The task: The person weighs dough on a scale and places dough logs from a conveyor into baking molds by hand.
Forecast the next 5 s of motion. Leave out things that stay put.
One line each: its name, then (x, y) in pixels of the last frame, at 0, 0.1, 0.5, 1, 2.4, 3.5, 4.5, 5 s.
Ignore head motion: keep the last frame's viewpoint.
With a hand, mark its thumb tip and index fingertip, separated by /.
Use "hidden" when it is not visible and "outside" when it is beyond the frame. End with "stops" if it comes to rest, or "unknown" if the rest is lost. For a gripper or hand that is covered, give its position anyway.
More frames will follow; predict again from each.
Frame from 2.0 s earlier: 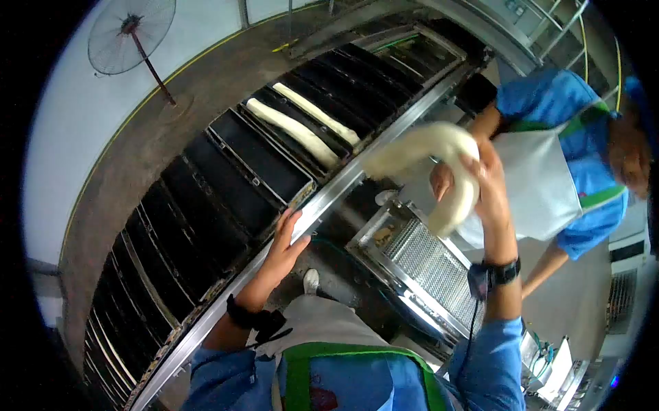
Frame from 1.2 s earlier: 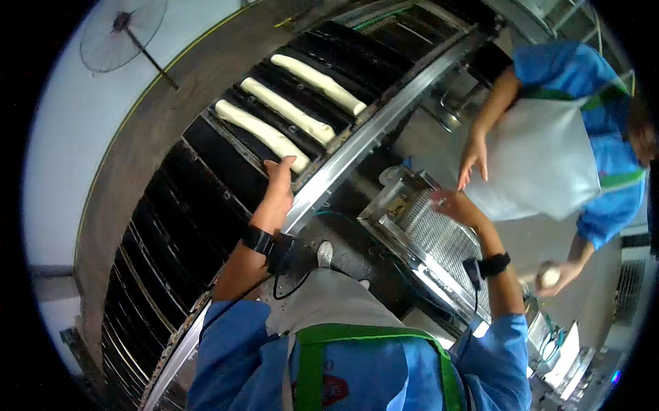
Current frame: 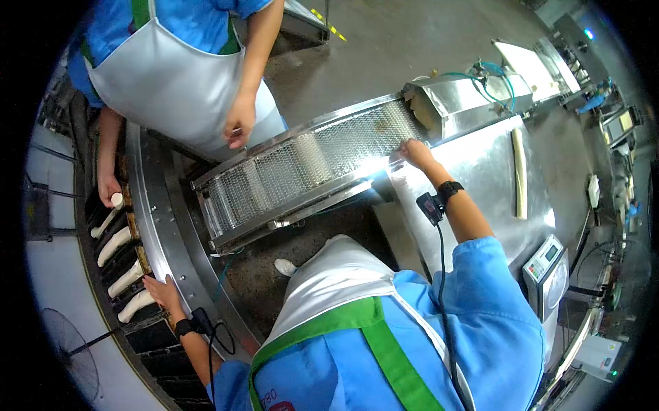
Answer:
thin pale dough log: hidden hidden hidden (388, 102) (96, 198) (91, 204) (106, 196) (106, 196)
right hand: (398, 154)/(402, 151) (401, 148)/(403, 145) (404, 130)/(402, 118) (410, 118)/(401, 98) (107, 164)/(110, 154) (107, 176)/(105, 173) (393, 205)/(395, 195) (396, 163)/(393, 145)

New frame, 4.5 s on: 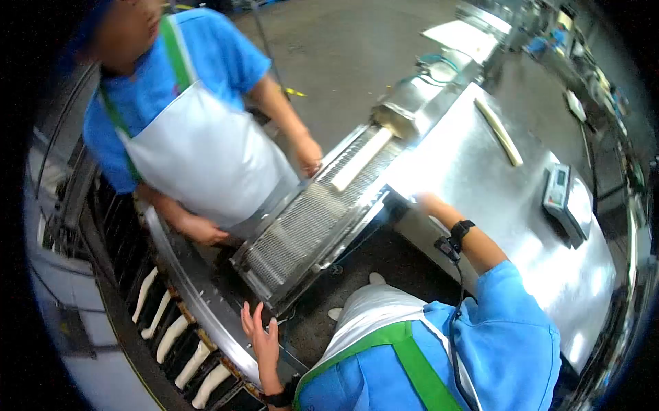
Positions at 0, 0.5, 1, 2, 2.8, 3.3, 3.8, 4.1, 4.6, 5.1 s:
pale dough log: (362, 158) (362, 158) (357, 161) (467, 183) (469, 173) (469, 173) (469, 173) (453, 178) (454, 177) (447, 169)
slim yellowish dough log: (498, 130) (498, 130) (498, 130) (498, 130) (510, 121) (513, 127) stops
right hand: (410, 206)/(408, 197) (396, 171)/(386, 158) (365, 167)/(361, 154) (477, 199)/(481, 186) (533, 133)/(536, 139) (504, 157)/(507, 146) (480, 170)/(480, 170) (463, 193)/(470, 182) (480, 204)/(480, 190) (478, 202)/(480, 193)

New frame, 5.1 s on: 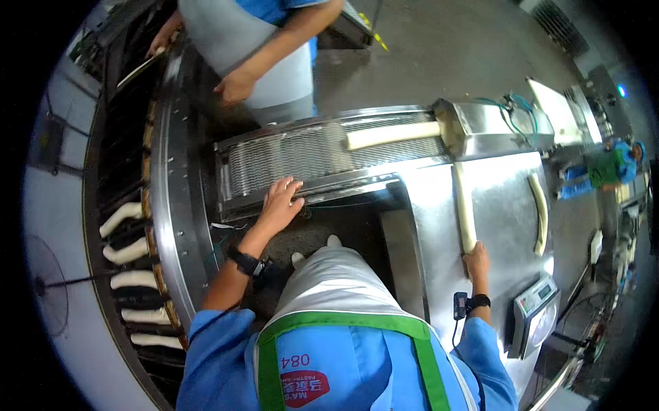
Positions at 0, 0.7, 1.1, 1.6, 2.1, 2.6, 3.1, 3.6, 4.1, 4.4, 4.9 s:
pale dough log: (465, 209) (466, 209) (465, 209) (459, 201) (442, 178) (429, 163) (320, 47) (132, 76) (132, 76) (129, 78) (136, 71)
pale dough log: (393, 134) (387, 117) (366, 109) (330, 56) (186, 14) (145, 55) (130, 98) stops
pale dough log: hidden hidden (435, 130) (435, 130) (435, 130) (435, 130) (435, 130) (435, 130) (317, 87) (289, 53) (163, 25)
left hand: (302, 203)/(302, 186) (343, 131)/(352, 109) (342, 124)/(338, 118) (329, 58)/(339, 56) (186, 7)/(193, 6) (151, 50)/(149, 48) (135, 82)/(137, 80) (159, 125)/(158, 119) (159, 109)/(154, 106) (162, 84)/(162, 86) (180, 81)/(179, 87)
right hand: (469, 255)/(476, 248) (465, 253)/(473, 247) (462, 246)/(470, 242) (451, 232)/(462, 225) (429, 197)/(442, 192) (418, 176)/(429, 176) (341, 47)/(355, 44) (144, 49)/(148, 42) (339, 88)/(335, 74) (295, 45)/(296, 45) (153, 21)/(155, 25)

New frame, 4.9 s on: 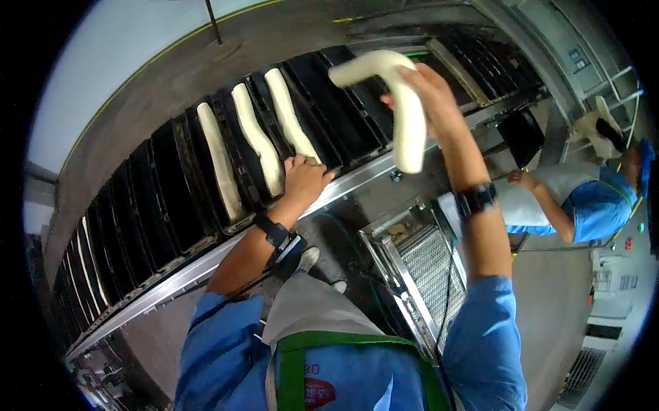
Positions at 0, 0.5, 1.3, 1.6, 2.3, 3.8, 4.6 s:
pale dough log: (397, 80) (313, 112) (283, 125) (301, 133) stops
pale dough log: hidden hidden (505, 211) (449, 112) (312, 103) (327, 120) (395, 131)
pale dough log: hidden hidden hidden hidden (482, 281) (482, 281) (498, 236)
left hand: (329, 173)/(320, 174) (303, 164)/(301, 163) (299, 165)/(298, 161) (299, 162)/(297, 153) (284, 92)/(282, 92) (310, 78)/(305, 73) (431, 169)/(428, 167)
right hand: (403, 69)/(394, 71) (449, 226)/(454, 212) (513, 218)/(521, 202) (493, 129)/(505, 113) (337, 148)/(341, 150) (443, 226)/(447, 216) (488, 245)/(494, 241)

